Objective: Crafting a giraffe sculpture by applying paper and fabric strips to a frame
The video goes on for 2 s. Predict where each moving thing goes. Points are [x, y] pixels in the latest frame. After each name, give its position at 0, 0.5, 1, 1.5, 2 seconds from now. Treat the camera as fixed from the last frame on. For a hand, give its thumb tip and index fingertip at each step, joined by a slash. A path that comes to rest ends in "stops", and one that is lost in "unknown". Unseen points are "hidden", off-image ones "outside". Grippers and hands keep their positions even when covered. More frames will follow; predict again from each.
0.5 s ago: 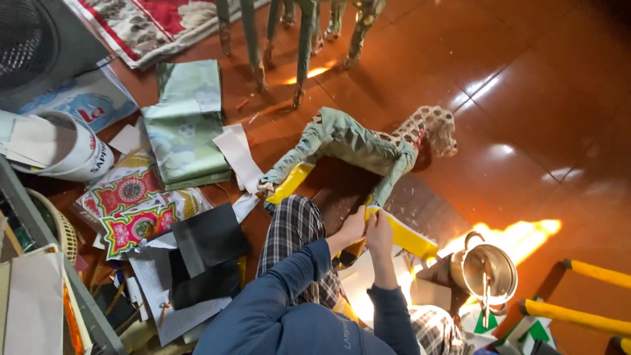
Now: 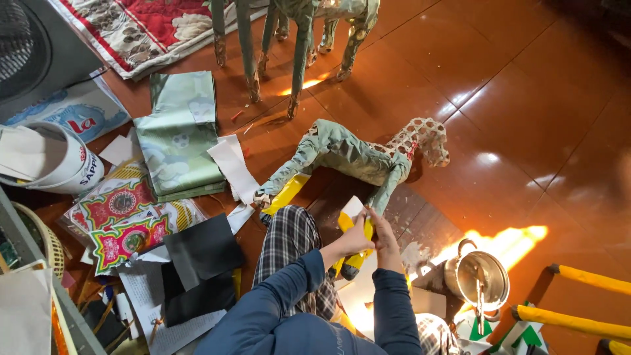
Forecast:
yellow paper strip with white backing: [352, 217] [365, 181] [397, 200] [390, 238] [370, 226]
paper-covered giraffe sculpture: [353, 158] [361, 154] [357, 150] [368, 162] [381, 170]
left hand: [378, 248]/[366, 210] [377, 188]/[374, 162] [378, 217]/[368, 194] [380, 237]/[368, 216] [381, 257]/[378, 218]
right hand: [371, 210]/[370, 215] [380, 210]/[383, 214] [391, 219]/[394, 221] [384, 252]/[386, 254] [383, 218]/[377, 220]

